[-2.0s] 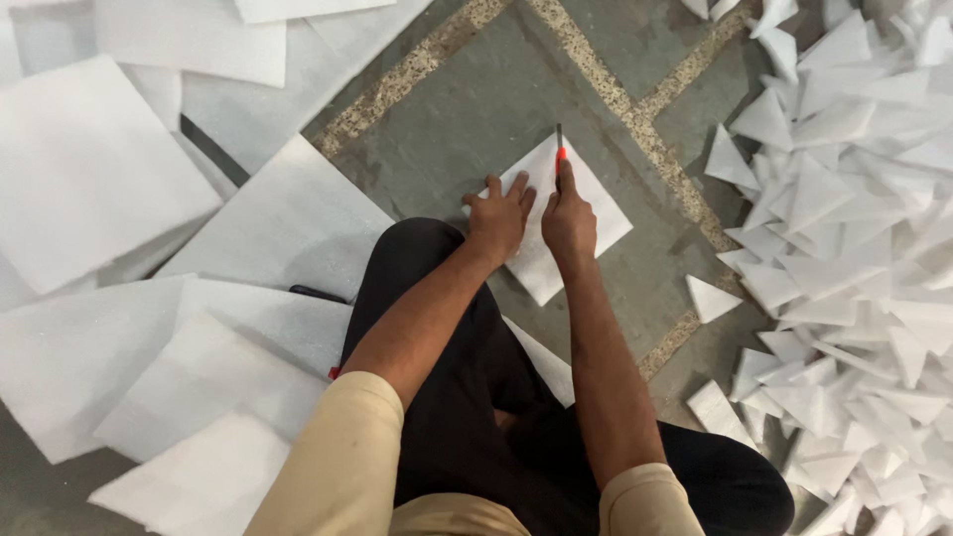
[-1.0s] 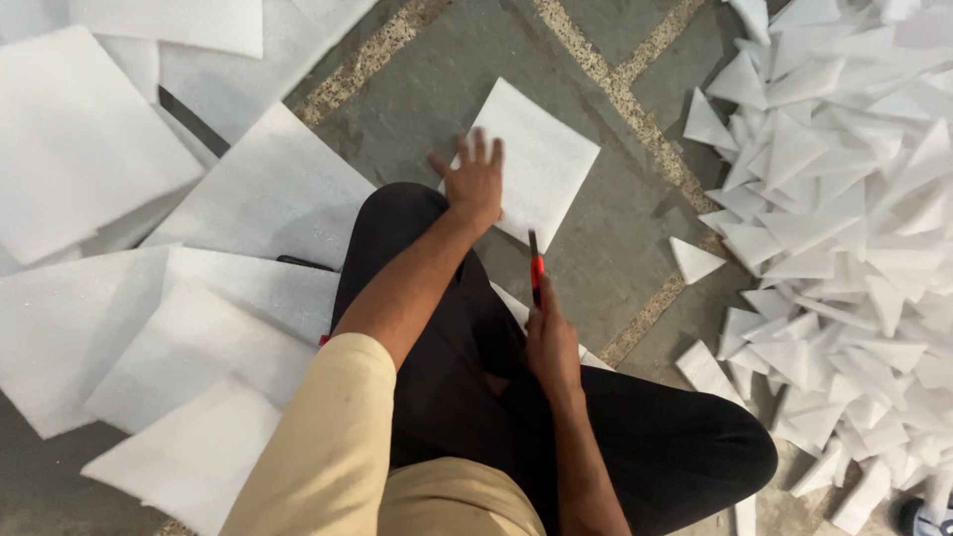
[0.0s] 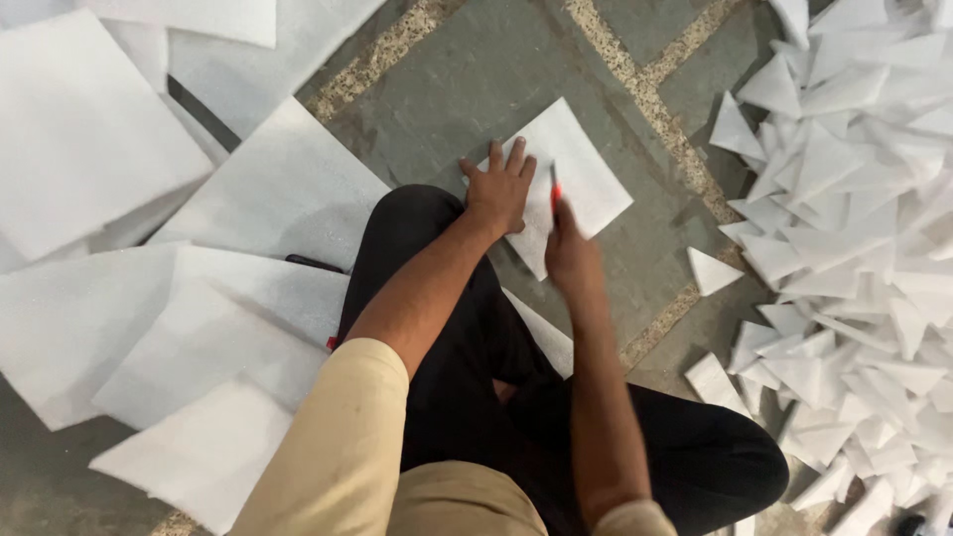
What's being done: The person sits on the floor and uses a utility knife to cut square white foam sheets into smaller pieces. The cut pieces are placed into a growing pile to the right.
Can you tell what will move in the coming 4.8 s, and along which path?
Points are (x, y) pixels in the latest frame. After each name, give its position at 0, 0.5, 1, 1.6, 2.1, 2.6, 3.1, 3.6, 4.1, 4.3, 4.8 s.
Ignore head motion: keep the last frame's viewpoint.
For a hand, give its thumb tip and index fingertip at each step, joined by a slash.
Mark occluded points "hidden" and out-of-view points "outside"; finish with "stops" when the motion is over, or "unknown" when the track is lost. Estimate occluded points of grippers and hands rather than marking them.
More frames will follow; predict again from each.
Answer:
red utility knife: (555, 195) (547, 280) (567, 162) (544, 315) (558, 251) (578, 160) (556, 253) (627, 273) (633, 279) (630, 276) (618, 285)
white foam square: (551, 188) (557, 184) (557, 190) (558, 187) (560, 186) (560, 187) (563, 185) (584, 240) (588, 266) (597, 275) (580, 273)
left hand: (518, 228)/(531, 156) (522, 219)/(525, 164) (519, 223)/(533, 157) (520, 202)/(533, 163) (517, 217)/(543, 179) (529, 225)/(549, 162) (531, 217)/(551, 160) (544, 242)/(573, 213) (593, 249)/(591, 229) (607, 271)/(606, 243) (590, 253)/(597, 228)
right hand: (555, 224)/(561, 188) (545, 321)/(559, 285) (561, 199)/(574, 162) (543, 357)/(554, 320) (550, 291)/(569, 256) (567, 197)/(585, 161) (551, 292)/(563, 257) (615, 294)/(621, 282) (616, 287)/(617, 274) (616, 291)/(608, 272) (589, 291)/(585, 286)

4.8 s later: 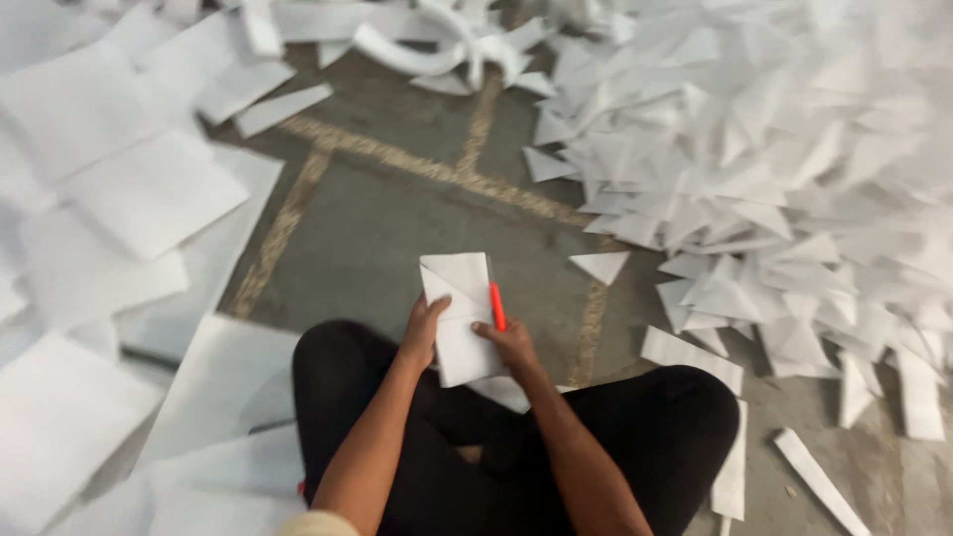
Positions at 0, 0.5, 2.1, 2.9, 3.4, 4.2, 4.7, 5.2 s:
red utility knife: (497, 307) (473, 338) (713, 345) (566, 335) (577, 291) (576, 289) (626, 284) (513, 290)
white foam square: (460, 317) (452, 339) (611, 210) hidden hidden hidden hidden hidden
white foam square: (52, 432) (52, 432) (52, 432) (52, 432) (99, 407) (505, 289) (517, 295) (442, 262)
left hand: (448, 298)/(449, 279) (443, 311)/(433, 288) (605, 245)/(646, 225) outside (13, 519)/outside (440, 270)/(436, 261) (454, 268)/(462, 270) (418, 292)/(411, 241)
right hand: (476, 325)/(478, 324) (458, 352)/(468, 334) (695, 322)/(686, 313) (580, 305)/(569, 302) (549, 296)/(545, 297) (552, 300)/(559, 288) (594, 288)/(596, 284) (509, 316)/(513, 291)

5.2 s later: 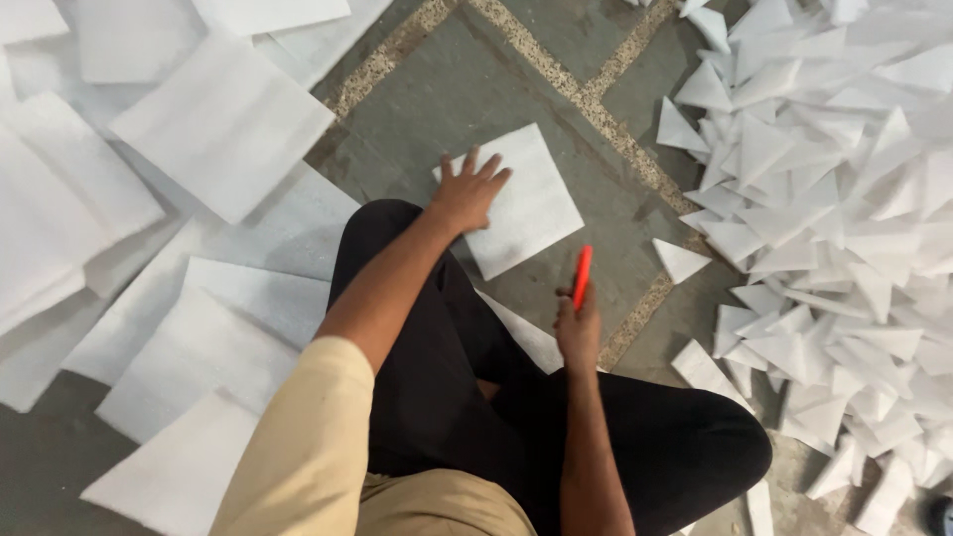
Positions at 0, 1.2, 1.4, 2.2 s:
red utility knife: (582, 275) (522, 186) (525, 285) (540, 194)
white foam square: (511, 201) (528, 204) (528, 205) (540, 213)
left hand: (484, 227)/(502, 171) (488, 237)/(497, 174) (490, 242)/(500, 177) (506, 246)/(510, 179)
right hand: (565, 299)/(581, 275) (525, 215)/(526, 186) (528, 319)/(531, 284) (538, 225)/(547, 190)

